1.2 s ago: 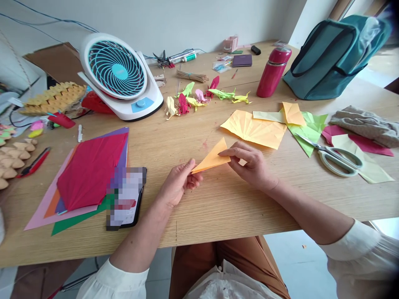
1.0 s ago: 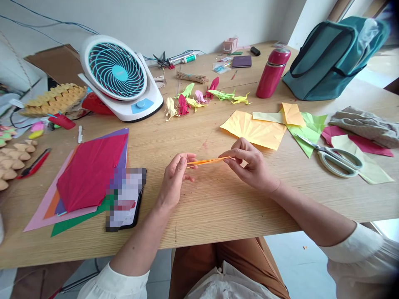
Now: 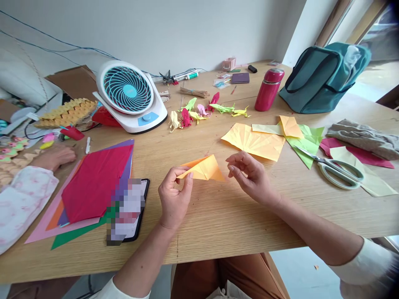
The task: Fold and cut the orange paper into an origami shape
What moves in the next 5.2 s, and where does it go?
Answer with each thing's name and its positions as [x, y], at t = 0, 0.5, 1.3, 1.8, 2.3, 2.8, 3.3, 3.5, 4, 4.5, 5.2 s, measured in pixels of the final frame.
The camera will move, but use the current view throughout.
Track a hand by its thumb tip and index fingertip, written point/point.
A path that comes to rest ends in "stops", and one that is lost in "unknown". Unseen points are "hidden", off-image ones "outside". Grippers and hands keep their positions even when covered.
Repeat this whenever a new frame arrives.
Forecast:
folded orange paper triangle: [205, 169] [205, 181] [208, 199] [216, 214] [216, 225] [219, 225] [222, 227] [219, 218] [221, 220] [226, 227] [226, 224]
left hand: [191, 173]/[190, 177] [189, 174]/[187, 176] [202, 179]/[201, 175] [201, 190]/[210, 190] [201, 202]/[212, 207] [203, 211]/[216, 215] [221, 239]/[222, 219] [221, 232]/[221, 211] [206, 209]/[210, 214] [217, 223]/[220, 218] [222, 213]/[217, 216]
right hand: [228, 167]/[227, 166] [222, 171]/[220, 171] [215, 196]/[208, 185] [213, 206]/[215, 201] [218, 210]/[217, 208] [226, 219]/[219, 213] [226, 216]/[226, 218] [227, 210]/[226, 213] [232, 212]/[225, 214] [233, 221]/[227, 224] [238, 215]/[244, 216]

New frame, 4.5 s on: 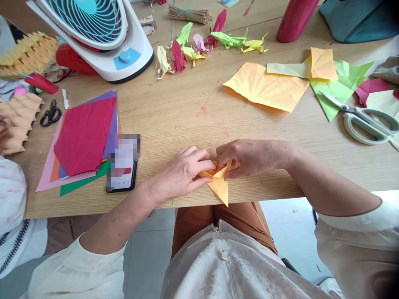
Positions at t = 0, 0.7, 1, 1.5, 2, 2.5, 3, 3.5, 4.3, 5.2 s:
folded orange paper triangle: [219, 181] [219, 178] [219, 180] [219, 175] stops
left hand: [210, 177]/[213, 173] [216, 168]/[211, 171] [216, 167]/[209, 171] [204, 166]/[201, 165] [192, 164]/[192, 166] [187, 162]/[189, 166] [188, 163]/[185, 166] stops
right hand: [227, 175]/[220, 178] [233, 170]/[238, 171] [221, 167]/[235, 167] [222, 164]/[229, 166] [221, 167]/[227, 172] [218, 163]/[225, 170] [222, 162]/[226, 166] stops

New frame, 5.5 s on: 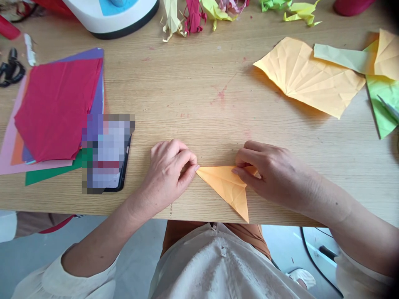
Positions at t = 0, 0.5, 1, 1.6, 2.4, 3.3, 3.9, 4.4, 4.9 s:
left hand: [194, 163]/[191, 169] [199, 165]/[192, 169] [194, 169]/[194, 166] [213, 205]/[224, 184] [211, 208]/[224, 185] unknown
right hand: [240, 167]/[246, 174] [239, 165]/[244, 173] [239, 165]/[245, 173] [239, 166]/[244, 173] [244, 165]/[245, 173] [243, 163]/[246, 170] [243, 163]/[246, 170] [245, 161]/[247, 168] [233, 204]/[228, 192]

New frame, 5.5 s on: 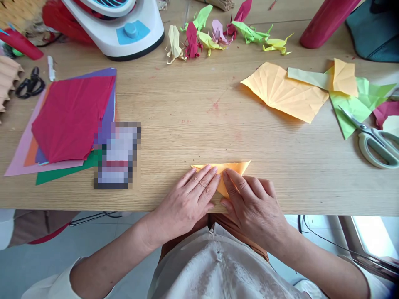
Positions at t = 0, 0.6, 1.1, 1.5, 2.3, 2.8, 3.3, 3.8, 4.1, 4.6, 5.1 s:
folded orange paper triangle: [223, 174] [220, 175] [219, 175] [221, 175] [229, 179] [220, 182] [220, 120] [216, 134] [218, 135] [217, 138] [216, 140]
left hand: [214, 204]/[221, 177] [226, 215]/[211, 171] [217, 204]/[200, 166] [225, 208]/[211, 168] [215, 184]/[218, 177] [213, 181]/[211, 171] [225, 129]/[213, 132] [219, 133]/[213, 142] [221, 135]/[213, 144] [217, 139]/[209, 146] [220, 137]/[209, 145]
right hand: [226, 196]/[222, 177] [226, 195]/[222, 180] [226, 196]/[224, 177] [225, 197]/[225, 176] [245, 194]/[247, 181] [231, 189]/[231, 187] [218, 127]/[233, 131] [214, 134]/[225, 138] stops

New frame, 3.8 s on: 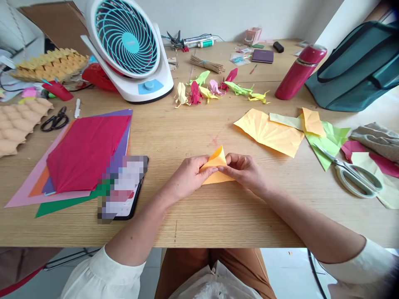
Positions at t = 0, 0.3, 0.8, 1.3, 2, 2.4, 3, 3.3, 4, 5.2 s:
folded orange paper triangle: [218, 167] [219, 168] [218, 171] [218, 173] [219, 176] [223, 182] [222, 177] [214, 169] [208, 177] [207, 183]
left hand: [220, 167]/[214, 174] [222, 169]/[215, 175] [218, 172]/[212, 177] [221, 170]/[211, 176] [221, 175]/[214, 180] [222, 181]/[207, 184] [222, 177]/[217, 178] [222, 171]/[215, 172] [225, 174]/[215, 172] [204, 149]/[202, 156]
right hand: [216, 169]/[225, 171] [217, 170]/[226, 171] [216, 171]/[225, 171] [218, 170]/[227, 172] [215, 180]/[225, 175] [218, 176]/[227, 175] [231, 155]/[232, 163] [218, 174]/[223, 175] [213, 176]/[221, 182] [213, 179]/[223, 185]

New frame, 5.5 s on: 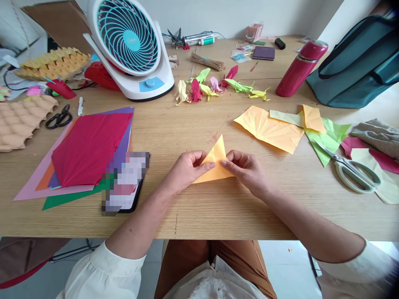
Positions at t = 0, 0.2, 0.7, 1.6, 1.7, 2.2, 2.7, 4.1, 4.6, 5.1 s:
folded orange paper triangle: [216, 164] [216, 166] [219, 169] [211, 172] [211, 173] [210, 174] [210, 175] [212, 170] stops
left hand: [221, 164]/[211, 168] [220, 167]/[208, 171] [217, 162]/[204, 173] [216, 159]/[209, 165] [218, 163]/[210, 167] [222, 169]/[213, 170] [218, 164]/[206, 170] [214, 160]/[208, 166] [215, 159]/[206, 168] [214, 159]/[204, 169]
right hand: [218, 164]/[228, 169] [216, 167]/[223, 169] [221, 160]/[230, 171] [213, 172]/[224, 178] [212, 172]/[225, 178] [213, 173]/[221, 177] [213, 171]/[222, 176] [216, 164]/[224, 170] [216, 167]/[225, 171] [216, 168]/[225, 172]

